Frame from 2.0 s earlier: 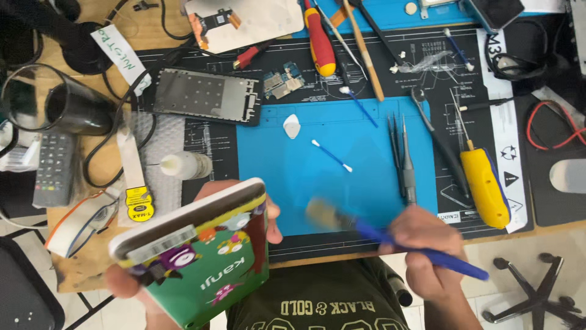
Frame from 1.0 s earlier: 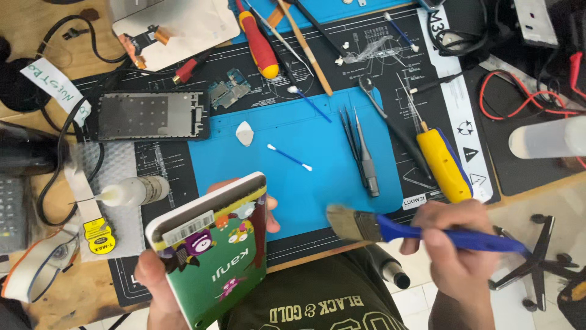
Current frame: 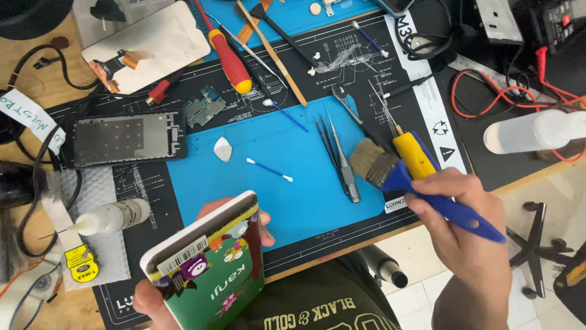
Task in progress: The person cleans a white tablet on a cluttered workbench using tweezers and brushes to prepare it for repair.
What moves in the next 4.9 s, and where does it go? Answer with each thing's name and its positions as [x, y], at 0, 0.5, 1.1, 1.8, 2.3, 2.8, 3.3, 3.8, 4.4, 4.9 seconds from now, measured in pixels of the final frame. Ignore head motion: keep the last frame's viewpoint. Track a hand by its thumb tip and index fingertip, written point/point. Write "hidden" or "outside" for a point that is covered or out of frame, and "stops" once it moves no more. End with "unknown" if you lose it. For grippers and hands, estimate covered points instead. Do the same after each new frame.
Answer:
white tablet with green cartoon back: [209, 264] [202, 261] [180, 267] outside outside outside outside [106, 325] [157, 298] [174, 286]
blue-handled paintbrush: [423, 191] [451, 248] [398, 261] [266, 303] [216, 296] [221, 289] [275, 233] [329, 221] [373, 207] [403, 217]
left hand: [172, 272]/[252, 207] [195, 311]/[249, 241] [97, 304]/[212, 207] outside/[127, 283] outside outside outside/[56, 301] outside/[172, 263] [151, 290]/[225, 249] [165, 269]/[239, 241]
right hand: [416, 209]/[426, 193] [439, 257]/[430, 243] [397, 278]/[382, 258] [270, 323]/[268, 299] [221, 319]/[214, 297] [233, 307]/[223, 288] [291, 259]/[284, 245] [342, 240]/[333, 222] [391, 224]/[376, 216] [422, 221]/[406, 213]

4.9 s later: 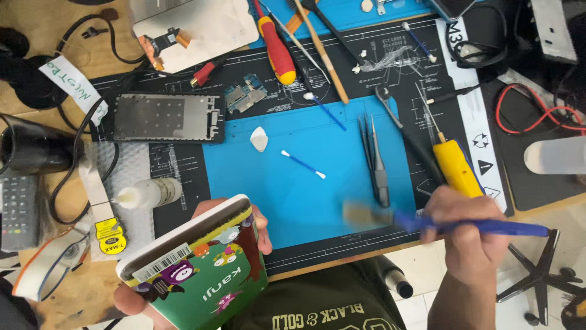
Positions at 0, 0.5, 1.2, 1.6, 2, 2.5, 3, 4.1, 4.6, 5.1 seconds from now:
white tablet with green cartoon back: [197, 266] [179, 269] [140, 299] [119, 320] [134, 315] [159, 302] [190, 290] [217, 277] [203, 297] [191, 305]
blue-handled paintbrush: [442, 224] [407, 191] [300, 191] [277, 199] [334, 240] [399, 235] [352, 177] [395, 218] [368, 202] [303, 164]
left hand: [189, 248]/[263, 230] [177, 254]/[238, 234] [134, 292]/[158, 263] [104, 319]/[148, 297] [102, 315]/[161, 284] [148, 295]/[191, 270] [188, 287]/[231, 256] [164, 314]/[260, 228] [195, 289]/[255, 255] [145, 323]/[248, 265]
right hand: [465, 230]/[444, 220] [421, 208]/[411, 198] [302, 221]/[301, 204] [285, 230]/[281, 218] [343, 250]/[333, 243] [412, 249]/[392, 241] [351, 214]/[347, 196] [338, 230]/[365, 222] [330, 226]/[349, 221] [270, 175]/[266, 168]

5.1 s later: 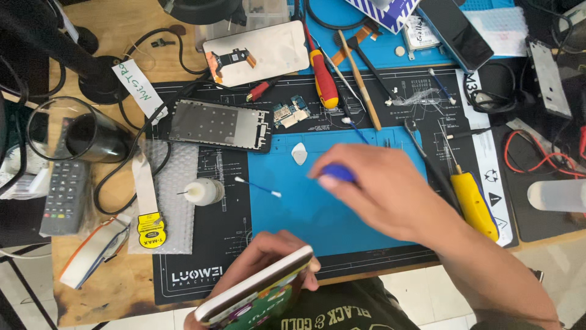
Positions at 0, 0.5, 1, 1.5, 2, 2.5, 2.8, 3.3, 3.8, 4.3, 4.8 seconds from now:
white tablet with green cartoon back: [258, 295] [256, 274] [258, 274] [263, 274] [267, 273] [266, 276] [278, 270] [280, 271] [227, 291] [244, 282] [264, 274]
blue-handled paintbrush: [353, 179] [357, 187] [395, 205] [394, 224] [429, 229] [503, 220] [424, 191] [404, 195] [325, 203] [400, 182] [386, 173]
black tweezers: [398, 171] [398, 171] [398, 171] [398, 171] [398, 171] [398, 171] [394, 177] [385, 183] [288, 195] [284, 189] [284, 189]
silver tweezers with gray grip: [417, 175] [417, 175] [417, 175] [417, 175] [417, 175] [417, 175] [413, 185] [398, 188] [291, 197] [290, 211] [290, 211]
grayish triangular pry pick: [299, 157] [298, 170] stops
left hand: [227, 305]/[302, 265] [206, 304]/[291, 227] [209, 298]/[294, 228] [216, 298]/[297, 227] [219, 299]/[300, 229] [254, 272]/[311, 242] [266, 263]/[323, 241] [273, 269]/[311, 236] [219, 289]/[252, 249] [245, 277]/[284, 242] [250, 264]/[316, 244]
right hand: [324, 186]/[314, 179] [353, 213]/[349, 197] [391, 229]/[381, 216] [389, 252]/[390, 242] [424, 262]/[412, 246] [468, 222]/[466, 224] [383, 199]/[426, 197] [386, 205]/[409, 205] [302, 220]/[321, 210] [392, 168]/[383, 175] [396, 189]/[387, 175]

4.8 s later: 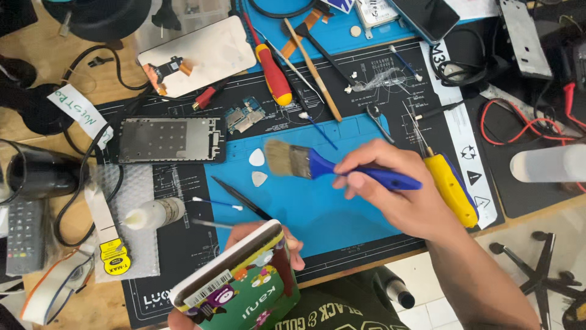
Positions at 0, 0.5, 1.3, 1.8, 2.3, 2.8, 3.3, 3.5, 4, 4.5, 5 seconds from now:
white tablet with green cartoon back: [240, 282] [241, 277] [237, 277] [240, 273] [236, 274] [253, 273] [243, 281] [244, 278] [239, 280] [234, 279] [228, 275]
blue-handled paintbrush: [341, 169] [385, 179] [412, 210] [469, 235] [434, 238] [476, 220] [432, 187] [454, 166] [431, 142] [480, 190] [520, 217]
left hand: [226, 274]/[292, 245] [227, 264]/[295, 239] [228, 258]/[289, 240] [218, 261]/[285, 233] [228, 262]/[289, 240] [208, 286]/[287, 225] [226, 270]/[290, 245] [234, 276]/[287, 242] [226, 272]/[290, 251] [218, 267]/[287, 252] [215, 262]/[284, 250]
right hand: [352, 185]/[344, 170] [380, 204]/[380, 184] [418, 229]/[408, 222] [466, 251]/[449, 245] [416, 253]/[417, 261] [440, 231]/[445, 239] [412, 213]/[412, 209] [412, 186]/[427, 185] [399, 177]/[411, 167] [422, 230]/[439, 213] [464, 263]/[469, 239]

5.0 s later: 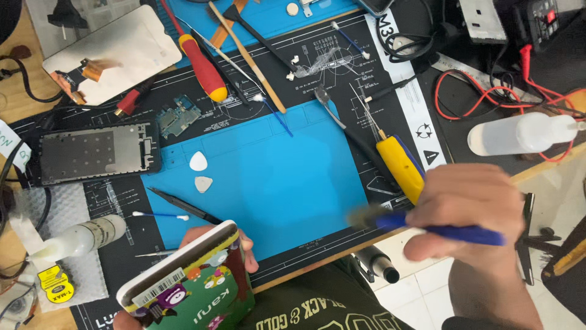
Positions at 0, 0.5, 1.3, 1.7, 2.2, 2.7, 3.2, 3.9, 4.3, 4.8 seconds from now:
white tablet with green cartoon back: [190, 284] [191, 284] [196, 288] [181, 303] [188, 284] [182, 287] [216, 305] [282, 199] [274, 194] [260, 202]
blue-handled paintbrush: [423, 225] [415, 257] [420, 264] [372, 228] [335, 172] [328, 163] stops
silver tweezers with gray grip: [157, 254] [157, 254] [157, 254] [157, 254] [157, 254] [157, 254] [157, 254] [157, 254] [209, 249] [207, 269]
left hand: [177, 272]/[249, 251] [178, 267]/[248, 248] [182, 271]/[253, 248] [178, 301]/[217, 255] [182, 272]/[246, 245] [104, 326]/[207, 220] outside/[194, 301] [270, 267]/[277, 264] [243, 253]/[236, 237] [243, 267]/[227, 242]
right hand: [404, 259]/[416, 229] [408, 288]/[411, 256] [419, 297]/[418, 269] [425, 247]/[401, 231] [339, 236]/[340, 199] [319, 259]/[324, 223] [285, 246]/[283, 228] [329, 207]/[322, 161] [316, 202]/[307, 186] [292, 200]/[294, 171]

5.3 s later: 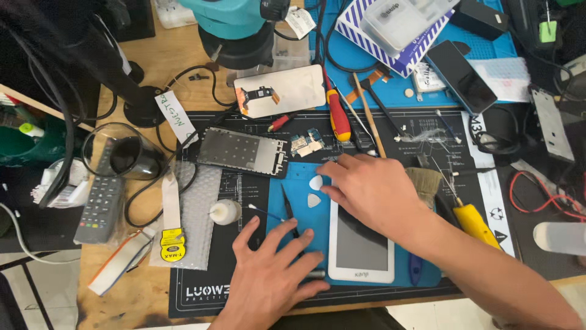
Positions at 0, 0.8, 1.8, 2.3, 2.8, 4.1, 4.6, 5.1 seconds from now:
left hand: [329, 288]/[318, 265] [328, 287]/[318, 269] [331, 291]/[311, 285] [245, 275]/[241, 290] outside/[50, 316] [272, 292]/[244, 232] [424, 283]/[419, 247] [277, 291]/[286, 266]
right hand: [325, 192]/[328, 179] [315, 186]/[318, 163] [334, 292]/[334, 285] [377, 236]/[371, 253] outside [350, 249]/[366, 208] [359, 270]/[306, 225] [345, 243]/[376, 198]

